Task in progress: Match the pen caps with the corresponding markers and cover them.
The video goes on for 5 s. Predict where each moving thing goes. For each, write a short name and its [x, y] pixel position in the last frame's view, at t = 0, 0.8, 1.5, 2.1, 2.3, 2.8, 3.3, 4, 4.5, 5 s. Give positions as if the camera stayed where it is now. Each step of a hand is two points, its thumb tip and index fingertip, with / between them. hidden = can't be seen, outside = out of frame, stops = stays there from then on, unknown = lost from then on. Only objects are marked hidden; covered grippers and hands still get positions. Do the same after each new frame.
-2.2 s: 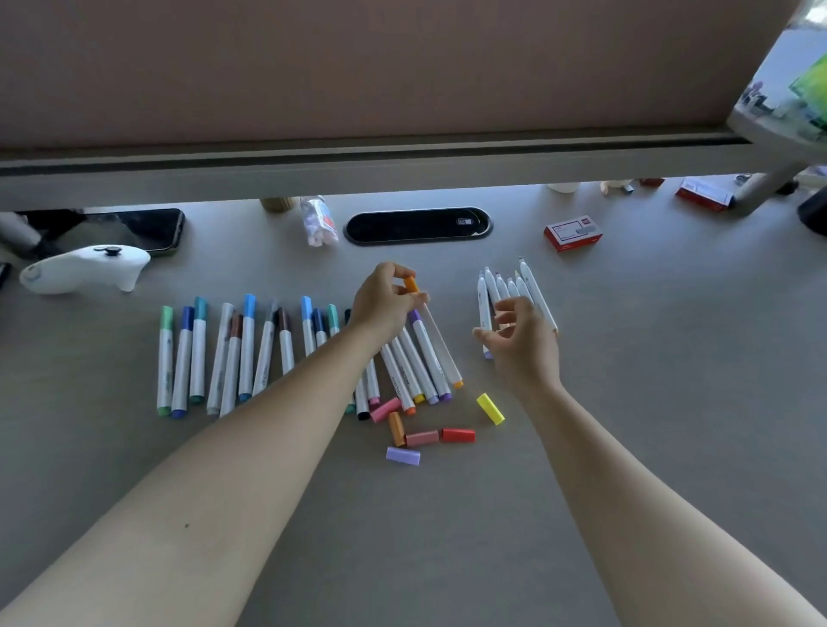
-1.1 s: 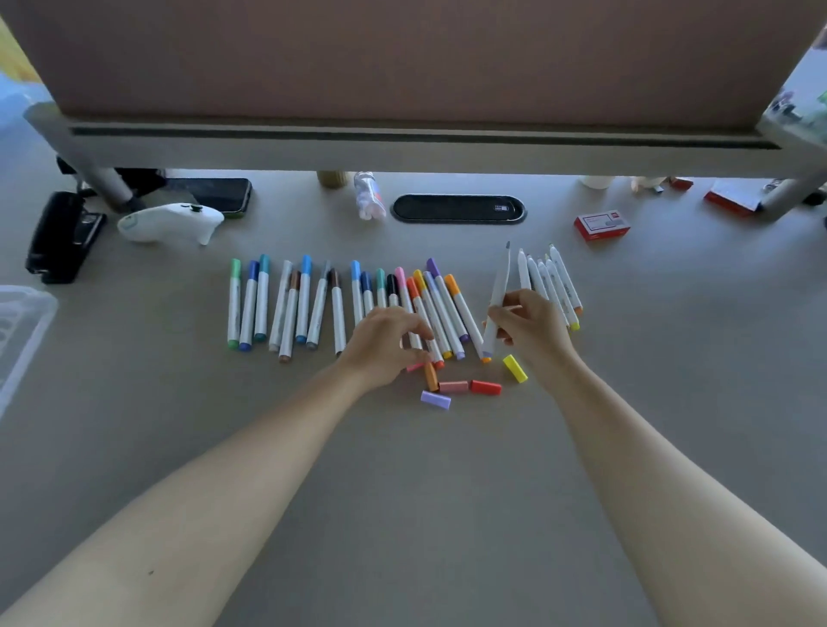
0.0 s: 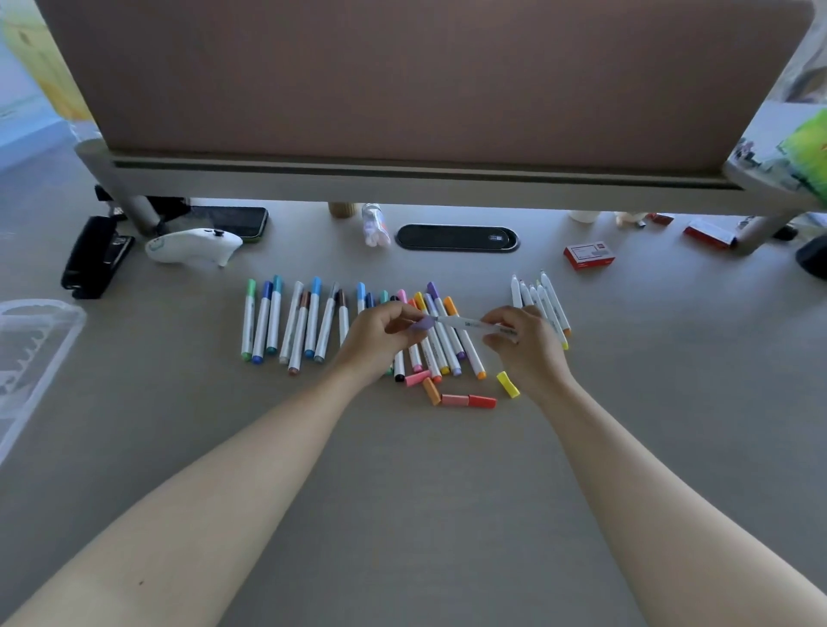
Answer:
white marker with lavender end: [473, 324] [487, 320] [491, 308] [480, 335] stops
lavender pen cap: [424, 323] [450, 315] [463, 281] [464, 308] stops
white marker with pink end: [517, 295] [517, 295] [516, 312] [496, 299] [503, 301] [487, 328] [464, 332] [465, 335] [480, 316] [486, 328]
pink pen cap: [417, 378] [417, 378] [417, 378] [417, 378] [417, 378] [421, 376] [413, 320] [424, 320] [446, 283] [470, 282]
left hand: [433, 322]/[432, 317] [456, 319]/[459, 312] [472, 281]/[468, 277] [467, 303]/[462, 287] [453, 335]/[456, 321] [425, 374]/[417, 361] [419, 316]/[427, 305] [427, 305]/[412, 306] [464, 281]/[449, 277] [481, 284]/[471, 275]
right hand: [487, 331]/[478, 316] [499, 329]/[485, 318] [519, 317]/[527, 306] [521, 320]/[518, 294] [511, 322]/[506, 305] [482, 341]/[476, 336] [466, 351]/[474, 340] [471, 346]/[475, 338] [490, 325]/[487, 322] [534, 319]/[537, 303]

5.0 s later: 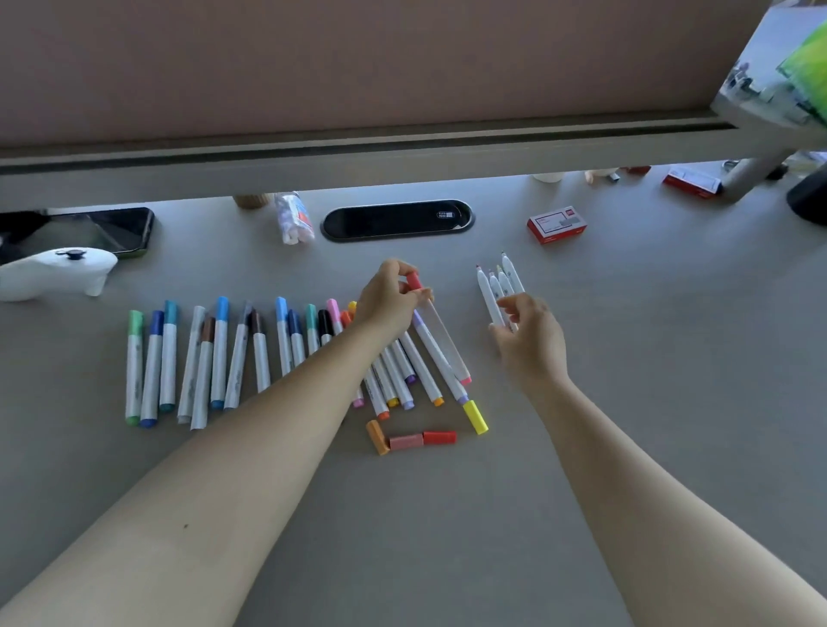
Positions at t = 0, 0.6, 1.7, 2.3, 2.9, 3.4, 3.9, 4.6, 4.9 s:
white marker with pink end: [442, 332] [429, 346] [432, 353] stops
pink pen cap: [415, 282] [405, 301] [412, 307] stops
white marker with red end: [490, 299] [459, 307] [479, 349] [452, 344] [435, 357] [449, 338] [439, 320] [438, 348] [438, 348]
red pen cap: [439, 438] [439, 438] [442, 436] [383, 344] [383, 332] [400, 312] [407, 272] [422, 301] [422, 301]
white marker with dusty rose end: [498, 287] [498, 287] [498, 287] [498, 287] [498, 287] [498, 287] [498, 287] [474, 311] [462, 322]
left hand: [428, 284]/[416, 271] [416, 299]/[402, 283] [452, 436]/[441, 402] [384, 316]/[381, 314] [378, 307]/[362, 317] [408, 297]/[387, 309] [422, 274]/[403, 254] [436, 300]/[420, 269] [426, 356]/[422, 328]
right hand: [497, 320]/[499, 297] [470, 328]/[478, 320] [476, 388]/[481, 366] [472, 376]/[470, 359] [454, 368]/[451, 358] [466, 344]/[465, 334] [509, 309]/[507, 294] [499, 329]/[489, 295] [486, 344]/[467, 315]

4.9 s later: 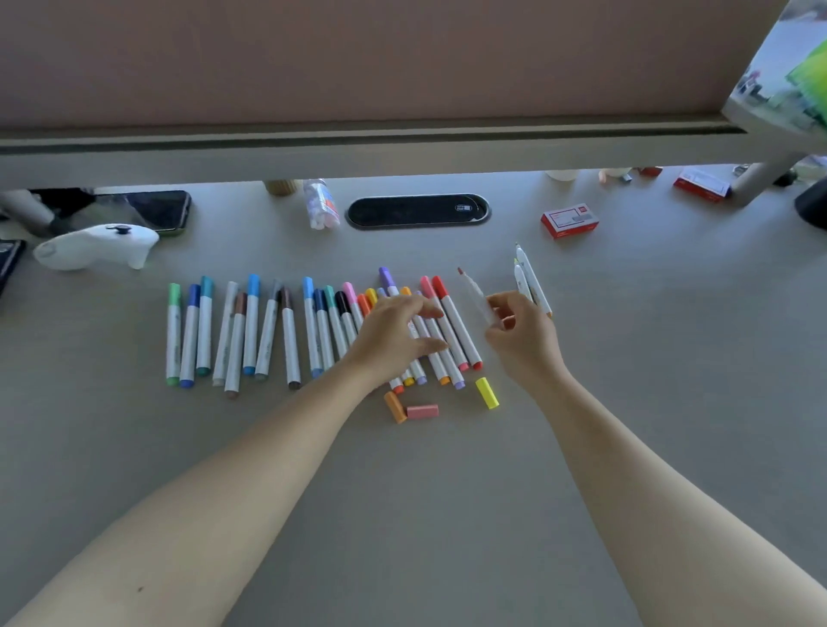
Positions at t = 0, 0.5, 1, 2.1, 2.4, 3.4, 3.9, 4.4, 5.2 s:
white marker with dusty rose end: [479, 300] [459, 359] [455, 352] [432, 341] [440, 311] [473, 325] stops
dusty rose pen cap: [423, 412] [424, 411] [392, 334] [402, 310] [413, 290] [450, 282] [450, 290] stops
white marker with yellow end: [522, 281] [522, 281] [522, 281] [522, 281] [522, 281] [500, 288] [538, 326] [546, 345] [491, 334]
yellow pen cap: [487, 393] [487, 393] [487, 393] [487, 393] [487, 393] [487, 393] [486, 393] [488, 354] [442, 310]
left hand: [443, 334]/[440, 309] [432, 415]/[421, 386] [413, 326]/[402, 322] [405, 290]/[388, 300] [420, 271]/[403, 277] [459, 276]/[448, 267] [485, 389]/[496, 368] [493, 350]/[486, 347] [438, 287]/[426, 295]
right hand: [499, 325]/[482, 299] [467, 366]/[467, 344] [459, 359]/[463, 341] [437, 342]/[440, 332] [442, 319]/[446, 312] [518, 314]/[517, 289] [532, 338]/[532, 314] [537, 356]/[537, 333] [500, 337]/[487, 321]

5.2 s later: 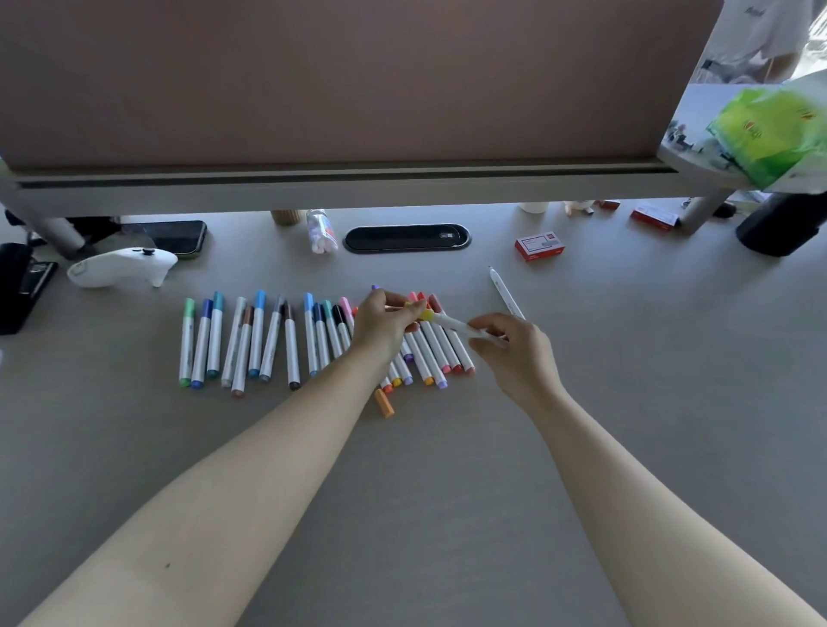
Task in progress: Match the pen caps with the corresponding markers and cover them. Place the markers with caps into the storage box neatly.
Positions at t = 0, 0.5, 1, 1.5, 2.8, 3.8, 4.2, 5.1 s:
white marker with yellow end: [463, 327] [458, 287] [465, 320] [457, 331] stops
yellow pen cap: [425, 314] [430, 259] [446, 282] [440, 298] stops
white marker with ochre end: [507, 295] [507, 295] [507, 295] [490, 288] [403, 343] [424, 317] [453, 309] [465, 327]
ochre pen cap: [384, 403] [384, 403] [384, 403] [384, 403] [341, 340] [396, 298] [434, 291] [450, 300]
left hand: [422, 295]/[411, 301] [444, 256]/[428, 249] [460, 280]/[443, 273] [448, 289]/[438, 276] [342, 316]/[346, 313] [394, 285]/[385, 279] [428, 289]/[418, 278] [323, 359]/[309, 326]
right hand: [475, 336]/[463, 324] [470, 301]/[458, 296] [505, 308]/[518, 288] [511, 311]/[497, 298] [419, 354]/[411, 338] [421, 320]/[421, 319] [466, 316]/[462, 316] [410, 343]/[408, 320]

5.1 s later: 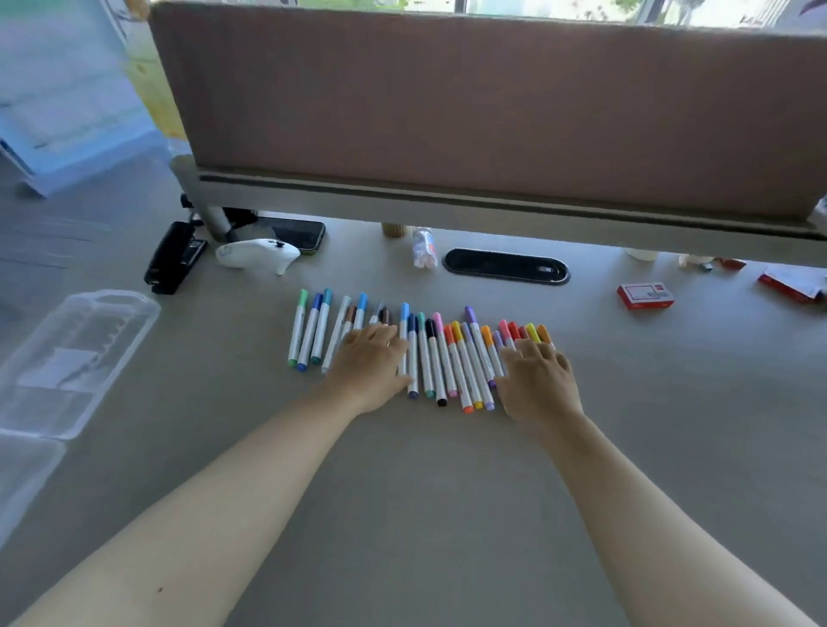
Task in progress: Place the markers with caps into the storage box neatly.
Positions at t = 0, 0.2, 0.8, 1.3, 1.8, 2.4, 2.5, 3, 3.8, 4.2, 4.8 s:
clear plastic storage box: [45, 414] [45, 414] [45, 414] [16, 426] [42, 402] [295, 443] [329, 466] [396, 495] [405, 430] [404, 432] [392, 420]
black-capped marker: [435, 363] [435, 363] [435, 363] [435, 363] [435, 363] [435, 363] [435, 363] [435, 363] [435, 363] [435, 363] [422, 321]
left hand: [416, 368]/[406, 335] [316, 384]/[300, 351] [34, 512]/outside outside outside [175, 541]/[175, 530] [213, 539]/[208, 538] [290, 548]/[293, 455] [322, 469]/[314, 408] [296, 435]/[292, 372] [250, 413]/[292, 344]
right hand: [499, 370]/[499, 347] [415, 363]/[413, 337] [115, 428]/[105, 393] [92, 426]/[76, 418] [113, 418]/[97, 407] [363, 511]/[345, 476] [392, 546]/[378, 503] [395, 578]/[436, 520] [416, 484]/[442, 442] [423, 425]/[448, 398] [392, 342]/[409, 333]

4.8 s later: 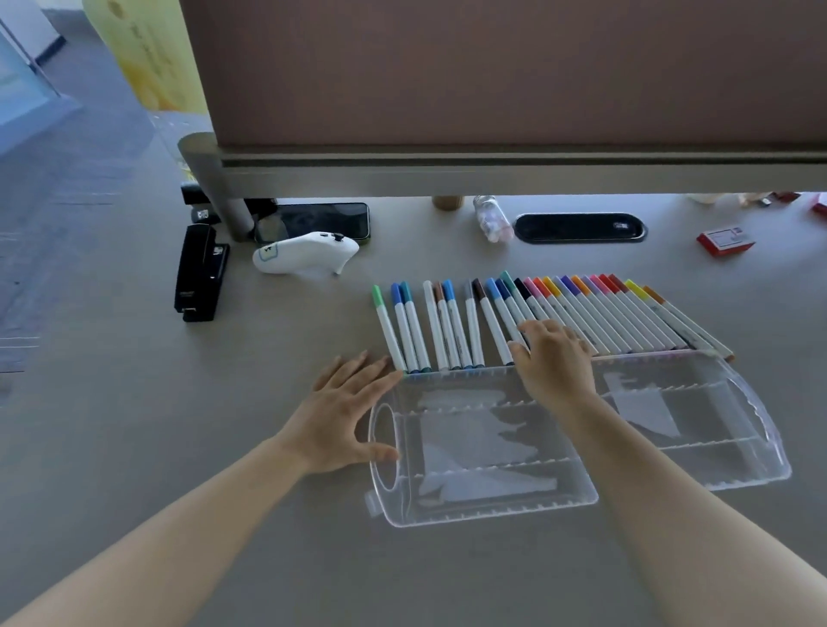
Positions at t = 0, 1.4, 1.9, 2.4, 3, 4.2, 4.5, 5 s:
clear plastic storage box: [575, 430] [563, 452] stops
black-capped marker: [532, 305] [489, 352] [419, 443] [411, 452] stops
gray-capped marker: [473, 326] [473, 326] [473, 326] [473, 326] [473, 326] [446, 384] [432, 441] [384, 461]
left hand: [403, 457]/[397, 358] [404, 443]/[398, 366] [397, 462]/[394, 359] [417, 468]/[417, 370] [418, 466]/[407, 372] [417, 470]/[406, 372] [419, 470]/[405, 373] [367, 484]/[356, 387]
right hand: [512, 335]/[518, 321] [478, 350]/[495, 288] [415, 419]/[405, 369] [477, 352]/[476, 339] [468, 320]/[467, 308] [436, 394]/[448, 312] [421, 420]/[421, 371] [418, 375]/[421, 353]

